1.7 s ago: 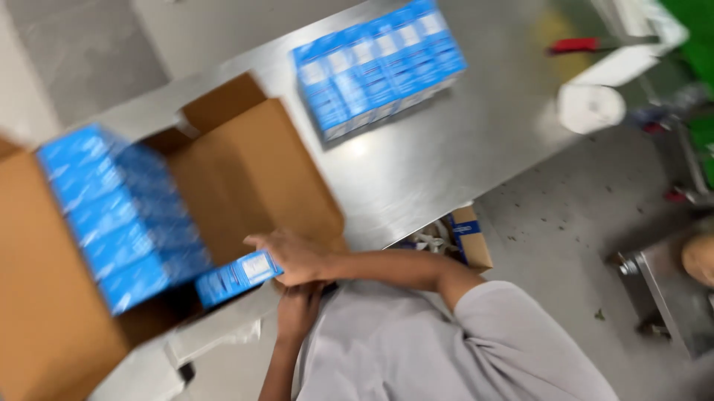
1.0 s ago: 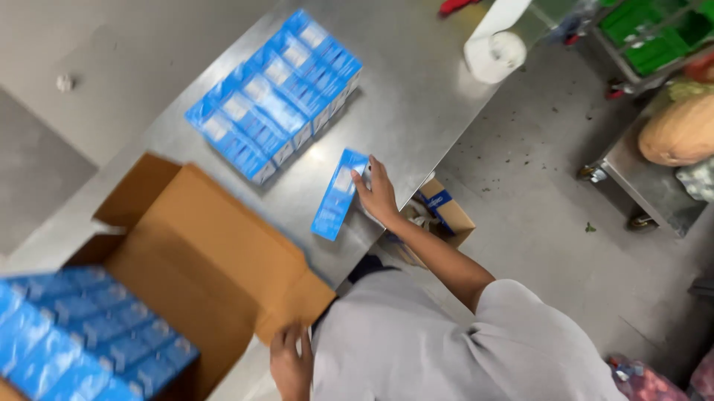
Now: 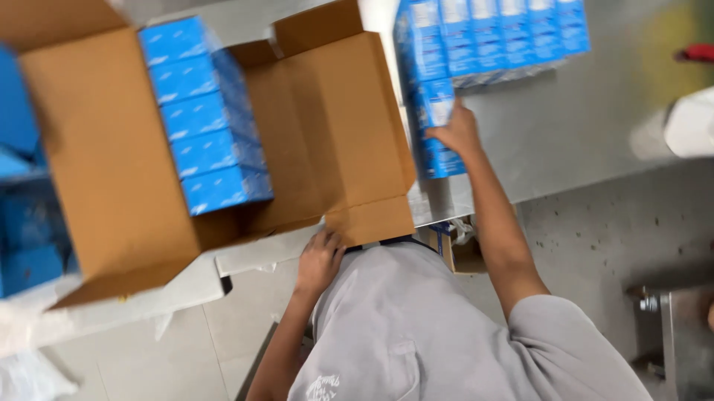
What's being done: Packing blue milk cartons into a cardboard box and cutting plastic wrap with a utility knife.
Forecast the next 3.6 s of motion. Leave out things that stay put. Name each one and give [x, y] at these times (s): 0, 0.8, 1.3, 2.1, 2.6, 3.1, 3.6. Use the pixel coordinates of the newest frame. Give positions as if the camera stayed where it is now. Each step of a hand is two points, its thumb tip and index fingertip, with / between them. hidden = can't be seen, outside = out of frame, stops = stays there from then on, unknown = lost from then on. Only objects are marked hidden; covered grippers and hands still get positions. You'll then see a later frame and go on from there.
blue milk carton: [438, 128] [503, 128] [555, 107] [587, 97] stops
blue milk carton: [225, 188] [225, 188] [225, 188] [234, 181] [398, 165] [487, 141] [498, 139]
left hand: [342, 248]/[337, 238] [340, 244]/[337, 237] [346, 246]/[343, 236] [347, 248]/[344, 241] [362, 250]/[362, 242] stops
right hand: [425, 131]/[448, 97] [479, 152]/[518, 123] [523, 127]/[566, 95] [230, 214]/[203, 171] [430, 174]/[431, 146] [441, 140]/[494, 137] [464, 171]/[491, 139]

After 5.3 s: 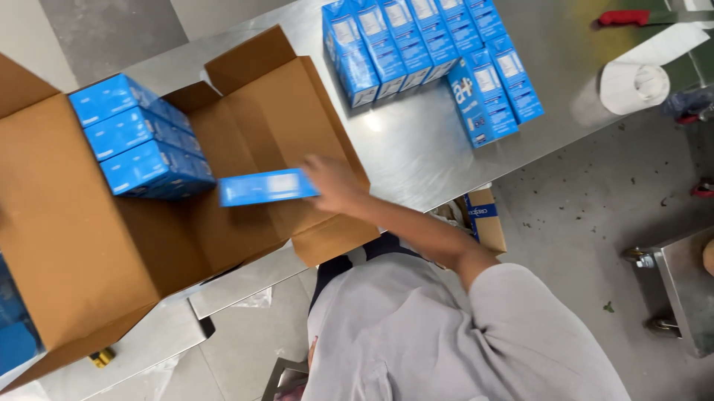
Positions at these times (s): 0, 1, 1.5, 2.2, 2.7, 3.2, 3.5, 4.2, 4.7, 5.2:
blue milk carton: [268, 187] [427, 134] [430, 129] [424, 114] stops
blue milk carton: [154, 170] [154, 170] [154, 170] [122, 170] [354, 169] [379, 156] [398, 151] [396, 123] stops
blue milk carton: [136, 133] [136, 133] [136, 133] [136, 133] [136, 133] [136, 133] [136, 133] [136, 133] [122, 174] [369, 171]
left hand: [334, 400]/[331, 383] [338, 359]/[335, 344] [347, 361]/[343, 347] [335, 369]/[329, 354] [331, 358]/[328, 340] [338, 357]/[337, 339] [339, 363]/[336, 345] [354, 368]/[345, 351] [351, 398]/[343, 379] [341, 368]/[340, 353]
right hand: [307, 199]/[297, 164] [432, 187]/[431, 139] [456, 161]/[435, 124] [174, 182]/[133, 154] [400, 163]/[382, 134] [362, 202]/[381, 157] [413, 199]/[402, 153] [225, 200]/[207, 142] [179, 188]/[141, 144] [415, 147]/[405, 124]

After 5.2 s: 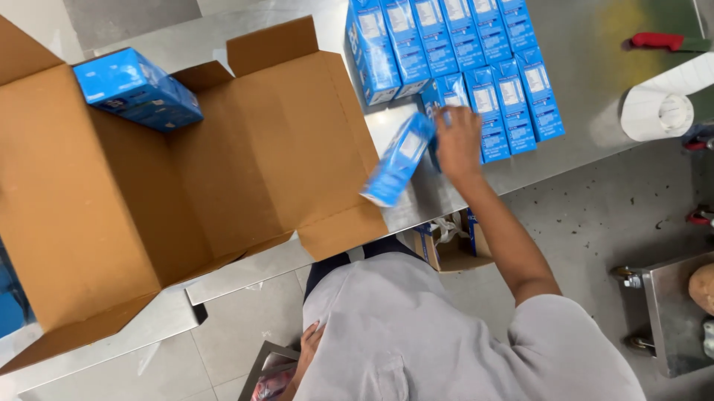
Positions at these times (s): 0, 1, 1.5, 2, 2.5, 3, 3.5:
blue milk carton: [398, 159] [400, 126] [393, 116] stops
blue milk carton: [137, 89] [137, 89] [70, 70] [239, 167] [364, 211] [354, 173] [385, 154]
left hand: [330, 346]/[331, 332] [331, 351]/[329, 333] [324, 340]/[318, 327] [318, 345]/[313, 327] [315, 348]/[313, 331] [309, 345]/[310, 327] [278, 266]/[291, 248]
right hand: [442, 137]/[436, 111] [410, 172]/[400, 127] [131, 91]/[79, 6] [303, 190]/[269, 167] [418, 208]/[402, 177] [337, 216]/[357, 171] [401, 201]/[392, 168]

